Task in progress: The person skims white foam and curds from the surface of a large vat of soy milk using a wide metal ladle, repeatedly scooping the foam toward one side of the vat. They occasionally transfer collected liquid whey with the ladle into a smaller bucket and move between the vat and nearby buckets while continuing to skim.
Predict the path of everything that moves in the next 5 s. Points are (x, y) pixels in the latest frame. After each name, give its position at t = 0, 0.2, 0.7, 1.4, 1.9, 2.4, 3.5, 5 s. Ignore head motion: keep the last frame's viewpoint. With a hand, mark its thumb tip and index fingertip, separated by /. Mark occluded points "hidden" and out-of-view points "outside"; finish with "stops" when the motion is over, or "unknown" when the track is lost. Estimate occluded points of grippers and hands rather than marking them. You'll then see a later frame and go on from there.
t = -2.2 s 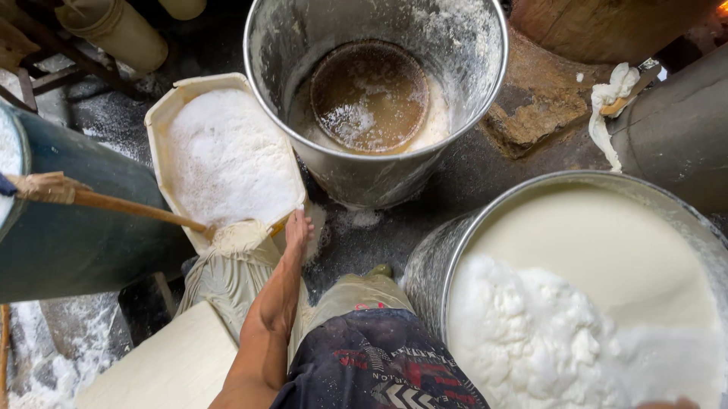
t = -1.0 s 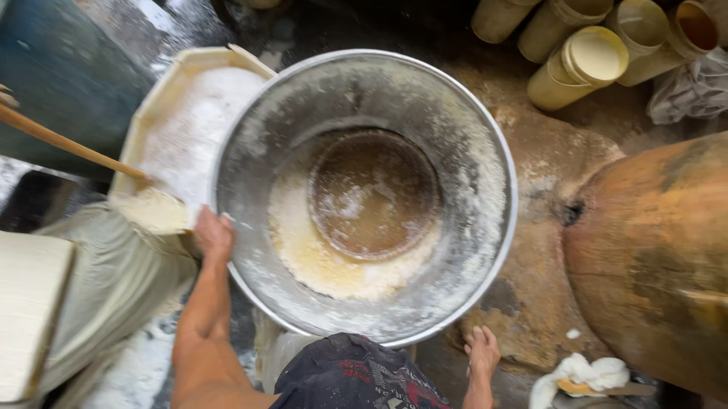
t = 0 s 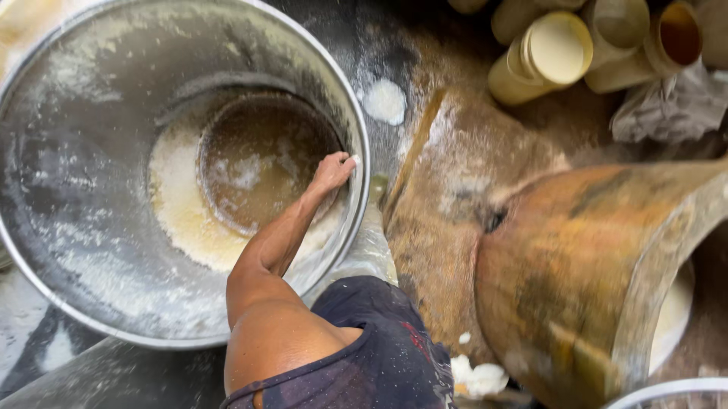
left hand: (356, 159)/(349, 156) (366, 148)/(361, 160) (360, 166)/(352, 176) (337, 125)/(331, 143) outside outside outside outside
right hand: (430, 327)/(433, 325) (450, 255)/(452, 254) (498, 168)/(498, 170) outside outside outside outside/(311, 9) outside

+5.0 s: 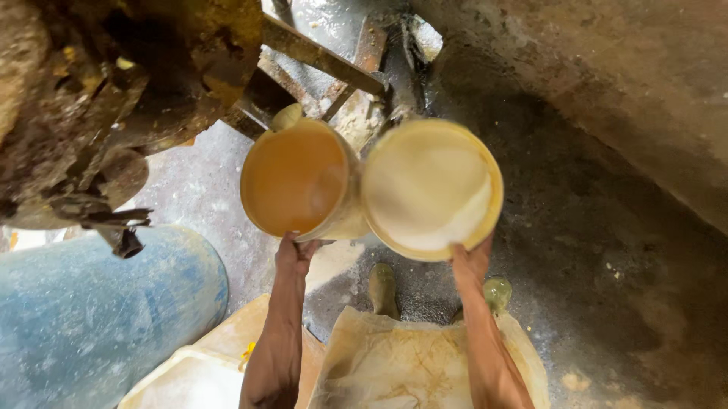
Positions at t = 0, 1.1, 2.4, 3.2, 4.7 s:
cream plastic bucket with orange-stained interior: (300, 182) (330, 134) (330, 134) hidden hidden
yellowish plastic bucket of white soy slurry: (430, 189) (459, 249) (459, 249) hidden hidden
left hand: (291, 228)/(297, 227) (310, 202)/(311, 208) outside outside outside
right hand: (455, 249)/(488, 225) (516, 303)/(561, 304) outside outside outside

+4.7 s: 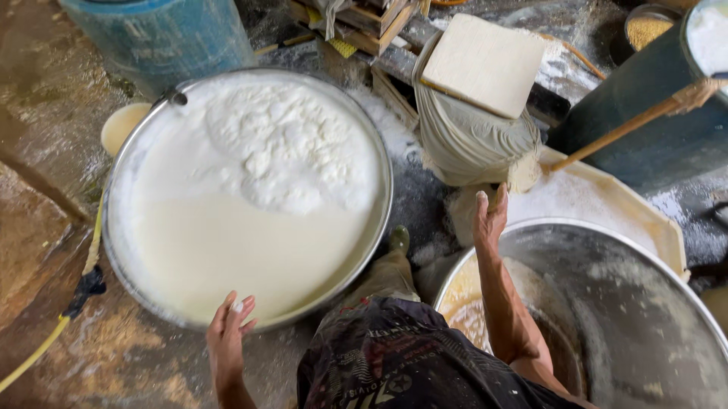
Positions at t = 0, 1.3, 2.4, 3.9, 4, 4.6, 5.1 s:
wide metal ladle: (174, 98) (174, 98) (174, 98) (174, 98) (174, 98) (133, 104) (67, 125)
left hand: (234, 305)/(232, 295) (448, 114)/(464, 103) (213, 37)/(204, 48) (218, 73)/(224, 83) (258, 82)/(263, 91) (343, 107)/(345, 117) (338, 118)/(337, 123)
right hand: (482, 194)/(503, 183) (478, 87)/(498, 85) outside (143, 43)/(147, 62) (151, 65)/(170, 92) (108, 122)/(113, 122) (102, 116)/(107, 111)

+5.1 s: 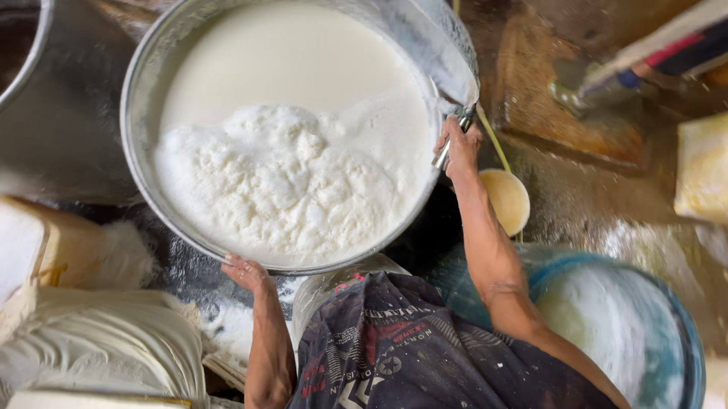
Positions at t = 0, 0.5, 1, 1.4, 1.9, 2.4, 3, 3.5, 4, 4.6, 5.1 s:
wide metal ladle: (446, 62) (299, 48) (210, 84) (234, 128) (329, 103) (382, 107) (262, 94) (237, 141) (326, 105) (371, 104) (266, 82)
left hand: (222, 248)/(231, 250) (229, 259)/(229, 262) (231, 262)/(230, 266) (226, 262)/(228, 267) (223, 256)/(227, 262) (228, 258)/(230, 264) (229, 261)/(233, 264) (225, 262)/(230, 267) (224, 257)/(229, 262) (230, 259)/(232, 264) (231, 262)/(231, 265)
right hand: (448, 115)/(450, 127) (325, 85)/(329, 87) (238, 95)/(250, 101) (272, 134)/(275, 109) (366, 119)/(373, 98) (418, 143)/(423, 140) (298, 128)/(304, 131) (275, 140)/(278, 129) (369, 109)/(371, 95) (410, 146)/(412, 146) (305, 121)/(312, 128)

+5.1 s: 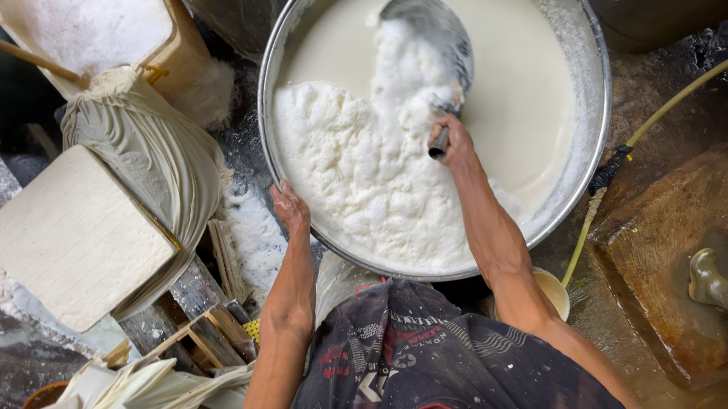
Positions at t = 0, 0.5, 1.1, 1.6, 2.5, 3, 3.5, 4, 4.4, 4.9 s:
wide metal ladle: (432, 48) (348, 51) (453, 102) (520, 155) (374, 39) (381, 94) (450, 148) (463, 225) (572, 358) outside
left hand: (282, 178)/(280, 179) (280, 180)/(277, 182) (283, 174)/(283, 177) (284, 174)/(276, 176) (280, 181)/(281, 185) (282, 178)/(281, 181) (288, 169)/(288, 173) (290, 165)/(286, 164) (285, 167)/(277, 164) (345, 248)/(337, 242)
right hand: (436, 109)/(436, 121) (386, 84)/(394, 83) (480, 140)/(498, 128) (527, 212)/(533, 212) (402, 86)/(403, 93) (404, 120)/(416, 116) (447, 175)/(467, 168) (470, 265)/(488, 264) outside outside

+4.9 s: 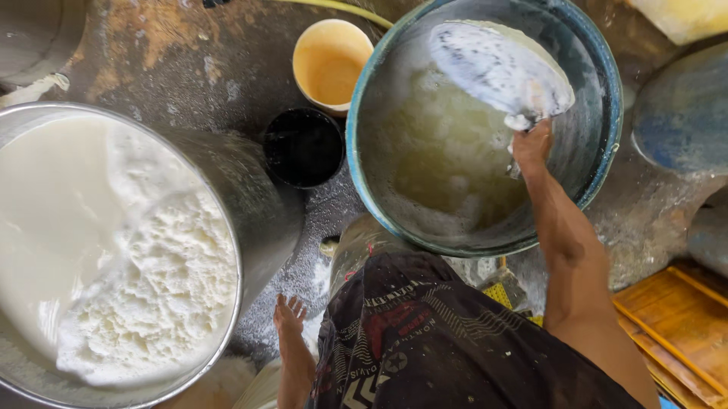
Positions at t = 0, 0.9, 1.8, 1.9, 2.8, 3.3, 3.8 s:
wide metal ladle: (500, 70) (458, 95) (251, 145) (219, 165) (208, 65) (517, 61) (461, 104)
left hand: (276, 288)/(284, 288) (275, 295)/(279, 296) (196, 364)/(207, 352) (197, 360)/(209, 352) (202, 349)/(207, 352) (294, 222)/(301, 225) (296, 229)/(296, 232)
right hand: (514, 115)/(533, 104) (471, 162)/(476, 165) (319, 179)/(327, 184) (288, 190)/(296, 195) (284, 113)/(284, 103) (510, 117)/(514, 117) (443, 154)/(444, 162)

